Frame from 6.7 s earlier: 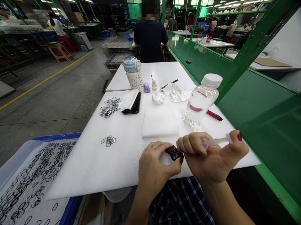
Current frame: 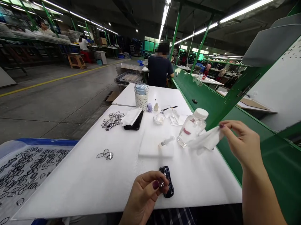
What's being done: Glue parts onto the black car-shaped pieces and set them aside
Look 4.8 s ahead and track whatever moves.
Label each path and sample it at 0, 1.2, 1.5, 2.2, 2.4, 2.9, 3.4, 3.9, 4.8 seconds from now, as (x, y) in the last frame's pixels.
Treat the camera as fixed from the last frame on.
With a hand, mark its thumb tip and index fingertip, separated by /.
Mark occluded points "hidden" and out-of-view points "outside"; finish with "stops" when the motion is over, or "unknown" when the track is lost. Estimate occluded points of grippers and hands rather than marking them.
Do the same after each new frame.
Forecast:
white wiping cloth: (206, 140) (173, 175) (175, 177) (177, 180) (175, 179) (180, 185) (181, 183) (181, 182) (192, 178)
small thin black trim part: (161, 184) (165, 182) (166, 180) (163, 179) hidden hidden hidden hidden hidden
left hand: (161, 178)/(165, 178) (162, 180)/(163, 174) (165, 180)/(164, 175) (165, 184)/(164, 178) (168, 188)/(172, 181) (165, 185)/(167, 172) (164, 186)/(167, 170) (167, 185)/(168, 165) (167, 191)/(169, 177)
right hand: (224, 126)/(222, 130) (175, 182)/(170, 179) (177, 183)/(172, 179) (182, 181)/(177, 181) (179, 181)/(174, 182) (176, 182)/(173, 184) (178, 181)/(175, 184) (179, 180)/(176, 183) (179, 185)/(174, 180)

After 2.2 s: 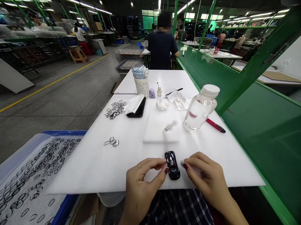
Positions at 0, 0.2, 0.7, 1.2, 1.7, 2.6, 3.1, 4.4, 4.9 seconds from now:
black car-shaped piece: (172, 165) (173, 164) (173, 165) (173, 164) (173, 164) (171, 166) (173, 167) (172, 166) (219, 175)
white wiping cloth: (183, 164) (181, 163) (186, 168) (187, 167) (187, 166) (198, 162) (193, 172) (212, 149) (212, 149)
left hand: (169, 168)/(167, 163) (173, 172)/(177, 165) (170, 169)/(172, 157) (170, 170)/(171, 155) (172, 169)/(172, 150) (172, 174)/(174, 161) (169, 172)/(175, 160) stops
right hand: (188, 166)/(182, 165) (184, 165)/(179, 166) (181, 166)/(179, 168) (183, 165)/(180, 168) (184, 164)/(182, 167) (184, 169)/(179, 164) (188, 181)/(182, 180) (179, 175)/(176, 155) unknown

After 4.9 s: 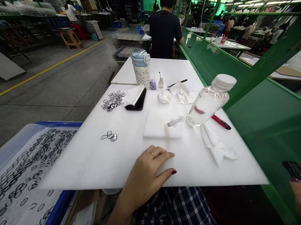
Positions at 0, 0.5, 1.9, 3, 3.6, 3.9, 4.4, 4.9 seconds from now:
black car-shaped piece: (238, 182) outside outside hidden hidden hidden hidden hidden
left hand: (173, 169)/(176, 156) (172, 167)/(175, 155) (172, 167)/(176, 155) (165, 163)/(172, 166) stops

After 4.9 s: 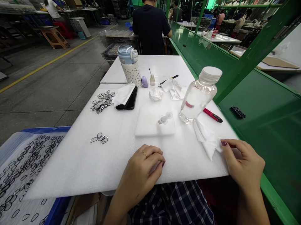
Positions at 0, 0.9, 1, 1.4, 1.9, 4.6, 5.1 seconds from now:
black car-shaped piece: (238, 112) (238, 112) (238, 112) (238, 112) (238, 112) (269, 148) hidden
left hand: (158, 162)/(166, 164) (159, 162)/(165, 165) (159, 163)/(165, 166) (159, 164)/(165, 166) (160, 163)/(163, 167) (162, 167)/(165, 166) (162, 167)/(165, 166)
right hand: (225, 144)/(223, 144) (225, 144)/(223, 143) (226, 144)/(223, 143) (226, 144)/(223, 143) (226, 144)/(223, 143) (263, 148)/(269, 148) unknown

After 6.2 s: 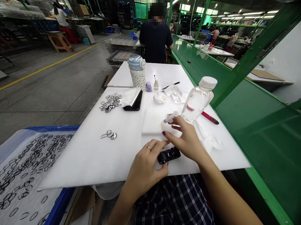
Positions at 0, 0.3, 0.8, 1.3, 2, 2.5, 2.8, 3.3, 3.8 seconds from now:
black car-shaped piece: (169, 156) (166, 156) (173, 158) (178, 159) (179, 163) stops
clear glue syringe: (171, 118) (166, 129) (171, 123) (169, 121) (171, 128) (178, 129) (178, 127) (172, 130) (171, 140)
left hand: (163, 161)/(170, 145) (165, 163)/(170, 148) (176, 174)/(181, 148) (185, 175)/(181, 149) (183, 178)/(181, 153) (182, 178)/(181, 152) (181, 179)/(180, 153) (181, 178)/(180, 152) (181, 178)/(178, 154)
right hand: (167, 132)/(167, 119) (160, 127)/(159, 130) (163, 124)/(168, 135) (164, 127)/(163, 129) (164, 131)/(161, 134) (166, 130)/(162, 134) (167, 127)/(165, 133) (162, 134)/(161, 138) (165, 140)/(161, 143)

